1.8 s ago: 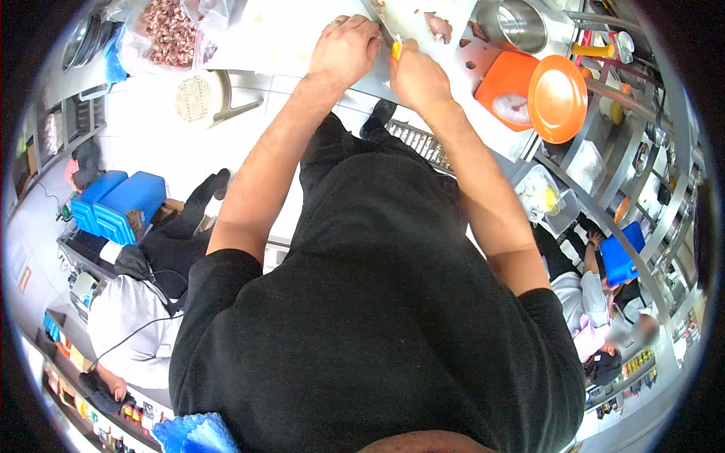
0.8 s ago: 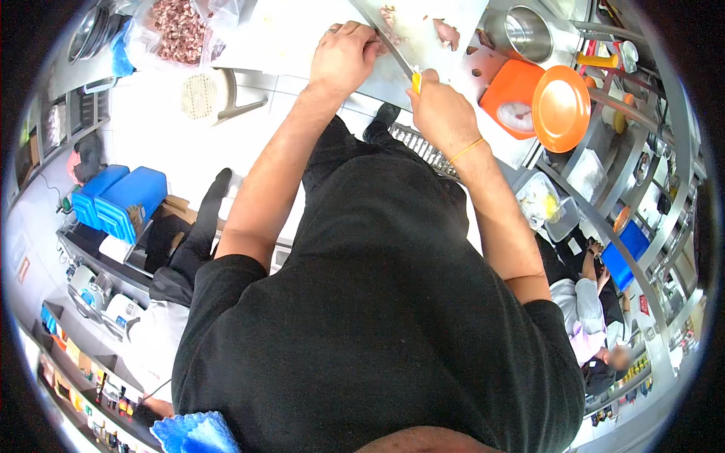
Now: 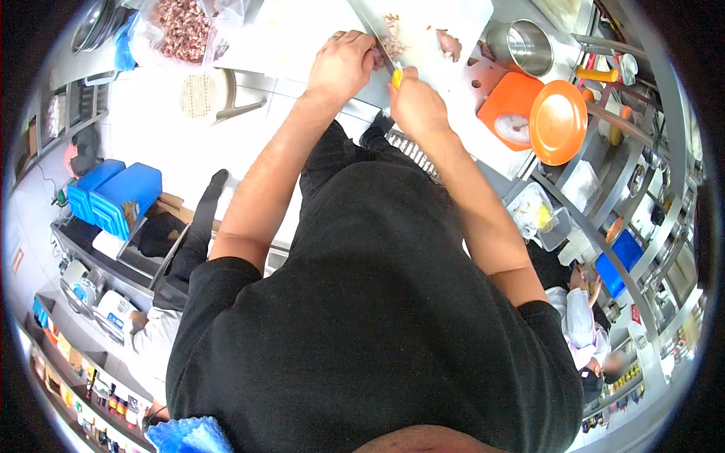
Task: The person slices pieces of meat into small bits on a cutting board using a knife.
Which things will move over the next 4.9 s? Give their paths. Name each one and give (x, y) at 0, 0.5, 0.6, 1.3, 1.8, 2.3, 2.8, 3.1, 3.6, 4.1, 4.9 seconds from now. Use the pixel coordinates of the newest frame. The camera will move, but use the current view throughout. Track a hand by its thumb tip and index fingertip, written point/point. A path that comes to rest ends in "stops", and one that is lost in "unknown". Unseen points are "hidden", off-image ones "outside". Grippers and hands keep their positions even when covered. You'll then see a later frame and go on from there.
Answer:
knife with yellow handle: (385, 58) (392, 79) (390, 77) (385, 79) (378, 67) (367, 55) (361, 50) (363, 41) (356, 45) (350, 50) (381, 51)
bunch of sliced meat bits: (379, 55) (376, 56) (375, 56) (371, 57) (365, 57) (365, 45) (363, 44) (356, 50) (369, 39) (366, 43) (361, 47)
left hand: (370, 53)/(371, 45) (366, 56)/(364, 50) (366, 55)/(364, 49) (358, 56)/(358, 48) (341, 58)/(346, 46) (348, 56)/(349, 51) (349, 52)/(350, 48) (340, 54)/(345, 46) (343, 50)/(348, 46) (333, 55)/(339, 51) (326, 65)/(332, 62)
right hand: (390, 87)/(408, 84) (403, 114)/(422, 109) (400, 113)/(418, 108) (395, 114)/(414, 109) (388, 99)/(408, 94) (375, 85)/(394, 80) (368, 80)/(387, 74) (372, 74)/(389, 64) (360, 71)/(378, 65) (354, 77)/(374, 72) (388, 84)/(408, 76)

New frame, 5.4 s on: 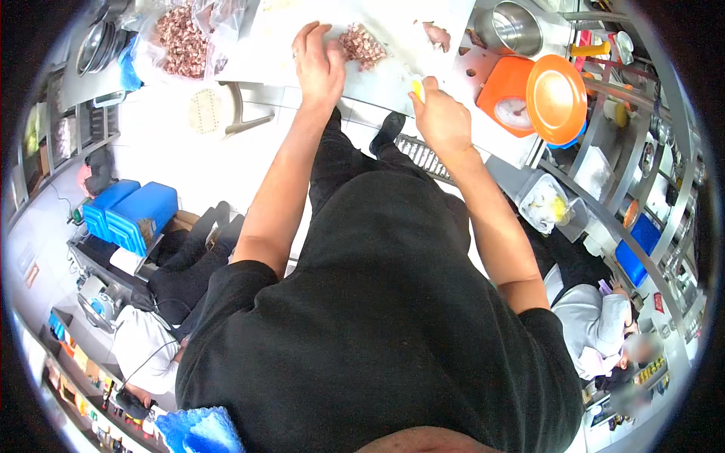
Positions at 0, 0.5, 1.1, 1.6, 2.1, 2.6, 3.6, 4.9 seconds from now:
knife with yellow handle: (404, 65) (397, 95) (361, 99) (295, 56) (259, 27) (473, 65) (455, 90) (469, 111)
bunch of sliced meat bits: (361, 46) (382, 53) (329, 32) (251, 11) hidden hidden hidden hidden
pinkish chunk of meat: (437, 35) (437, 35) (437, 35) (437, 35) (437, 35) (437, 35) (422, 39) (430, 33)
left hand: (335, 42)/(329, 28) (408, 54)/(391, 26) (345, 44)/(341, 28) outside (181, 10)/(173, 5) outside (417, 47)/(425, 32) (433, 44)/(428, 39)
right hand: (411, 96)/(429, 90) (395, 125)/(410, 135) (356, 122)/(371, 126) (291, 84)/(314, 81) (270, 52)/(292, 51) (468, 101)/(476, 103) (456, 125)/(469, 129) (473, 153)/(485, 155)

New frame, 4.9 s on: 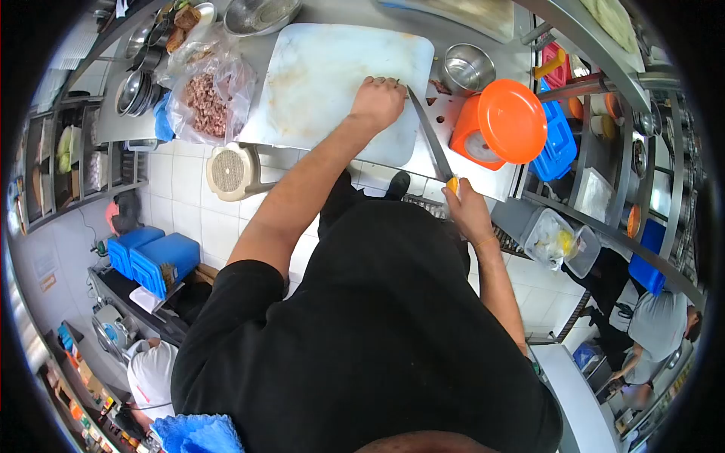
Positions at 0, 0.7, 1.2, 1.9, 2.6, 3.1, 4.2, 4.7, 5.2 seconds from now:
knife with yellow handle: (437, 153) (429, 147) (424, 154) (409, 140) (388, 118) (386, 114) (412, 124) (390, 109) (386, 108)
pinkish chunk of meat: (399, 91) (381, 107) (381, 110) (381, 112) (379, 113) (376, 110) (384, 112) stops
left hand: (400, 100)/(395, 96) (377, 111)/(368, 101) (377, 112)/(371, 102) (377, 111)/(377, 105) (373, 112)/(373, 105) (369, 110)/(369, 104) (383, 119)/(382, 112) stops
right hand: (445, 189)/(459, 190) (444, 184)/(458, 181) (439, 191)/(454, 187) (422, 171)/(437, 168) (400, 147)/(414, 144) (397, 142)/(411, 138) (425, 156)/(440, 152) (407, 136)/(414, 134) (402, 140)/(411, 139)

